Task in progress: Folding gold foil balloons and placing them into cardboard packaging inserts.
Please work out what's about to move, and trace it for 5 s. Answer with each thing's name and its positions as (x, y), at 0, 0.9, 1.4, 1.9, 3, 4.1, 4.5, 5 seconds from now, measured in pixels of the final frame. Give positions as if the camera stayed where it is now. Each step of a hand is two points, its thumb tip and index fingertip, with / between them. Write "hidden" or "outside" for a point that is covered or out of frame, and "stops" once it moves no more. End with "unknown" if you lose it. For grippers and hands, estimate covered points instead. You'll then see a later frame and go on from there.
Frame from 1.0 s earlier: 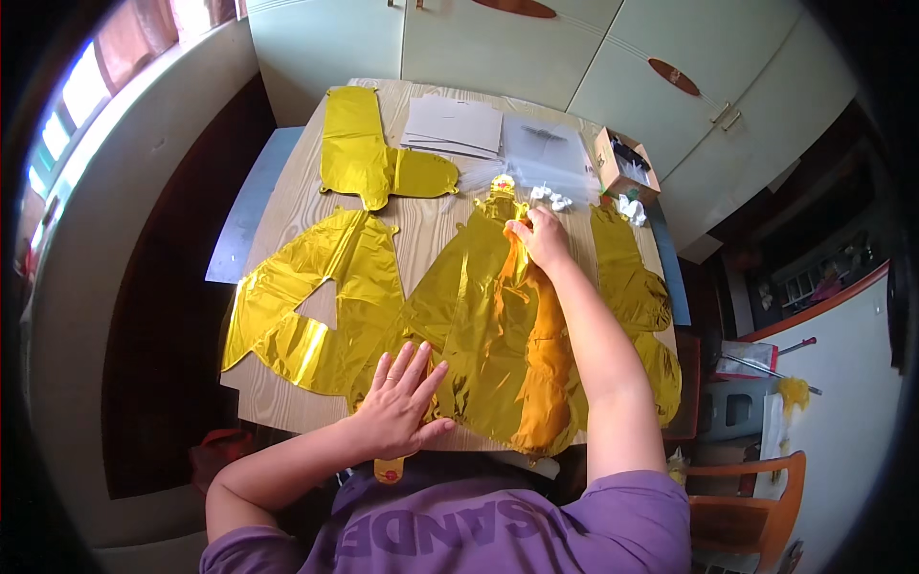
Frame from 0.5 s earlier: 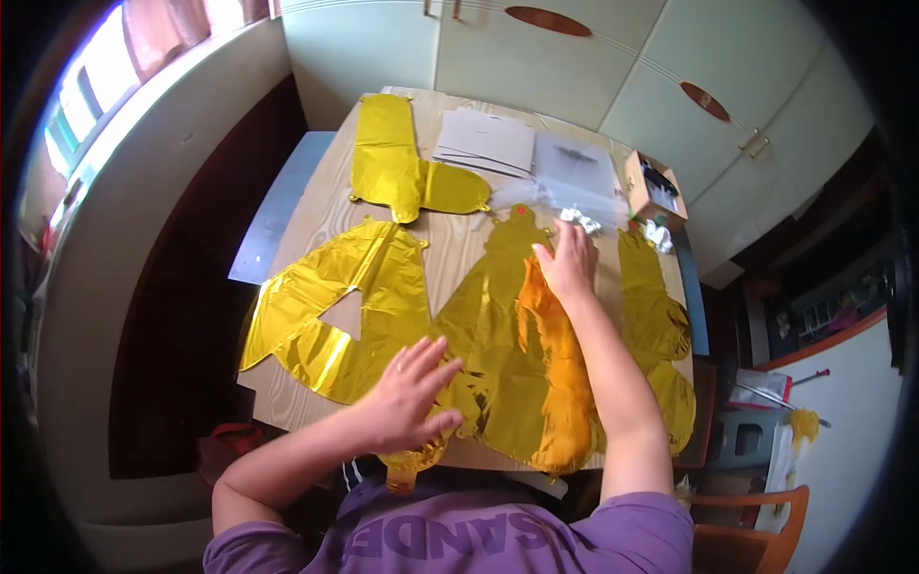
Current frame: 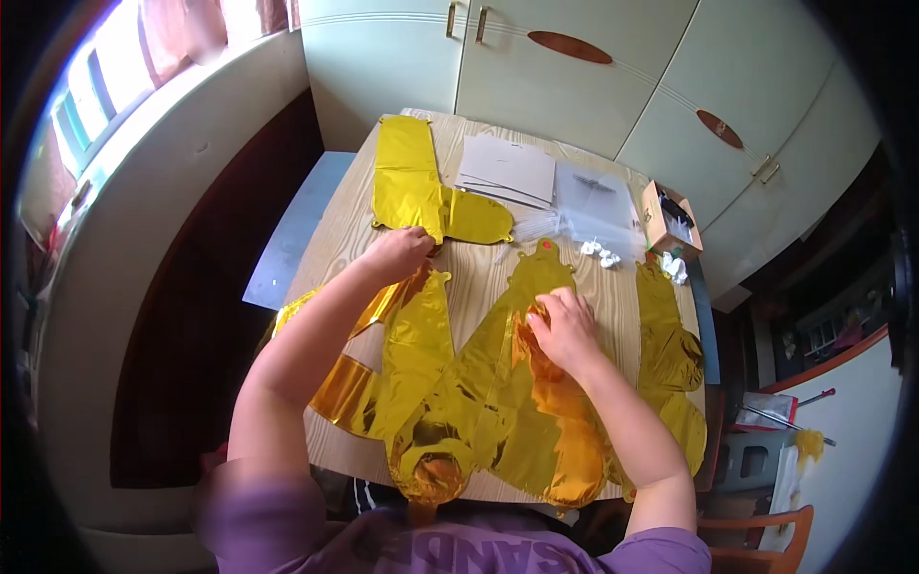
gold foil L-shaped balloon: (411, 194) (417, 185) (419, 189) (423, 181) (424, 181) (517, 264) (607, 394) (543, 430)
left hand: (425, 259)/(425, 250) (435, 228)/(430, 218) (429, 250)/(432, 240) (431, 213)/(428, 199) (396, 168)/(403, 177) (488, 415)/(513, 391) (492, 467)/(508, 426) (488, 409)/(496, 380)
right hand: (532, 317)/(541, 301) (446, 244)/(468, 230) (450, 244)/(465, 230) (441, 261)/(438, 247) (426, 240)/(443, 205) (577, 252)/(577, 244) (637, 412)/(635, 396) (565, 493)/(565, 477)

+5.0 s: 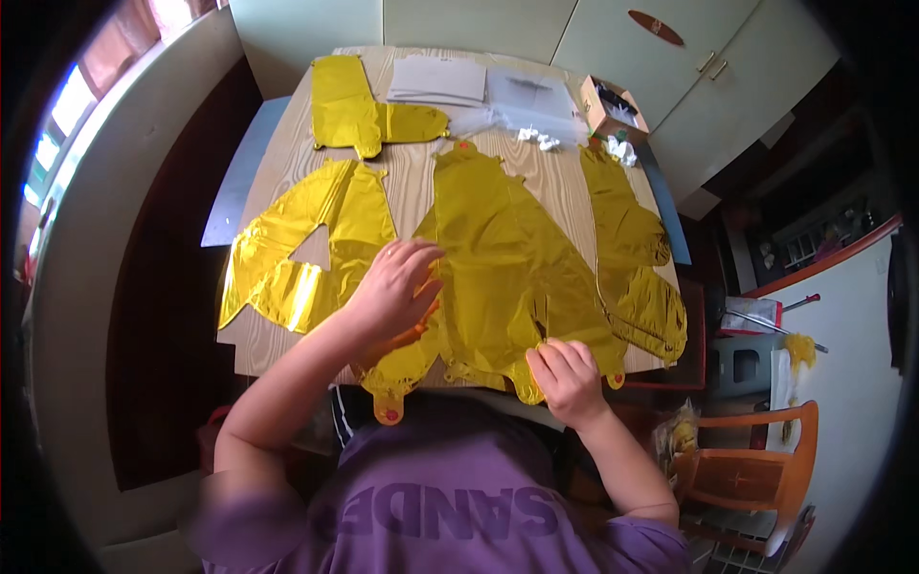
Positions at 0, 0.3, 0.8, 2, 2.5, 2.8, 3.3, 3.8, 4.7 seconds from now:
gold foil L-shaped balloon: (491, 287) (489, 287) (491, 306) (501, 294) (492, 280) (490, 274) (488, 269) (488, 269) (486, 254)
left hand: (437, 284)/(439, 253) (459, 315)/(468, 281) (447, 326)/(459, 294) (481, 345)/(502, 320) (473, 356)/(504, 313) (475, 347)/(500, 314) (469, 348)/(497, 313) (472, 351)/(502, 315) (489, 319)/(528, 295)
right hand: (539, 369)/(535, 351) (538, 378)/(534, 360) (577, 386)/(553, 398) (575, 367)/(567, 374) (493, 397)/(498, 371) (547, 350)/(546, 330) (528, 361)/(526, 327) (541, 343)/(536, 314) (541, 349)/(540, 322)

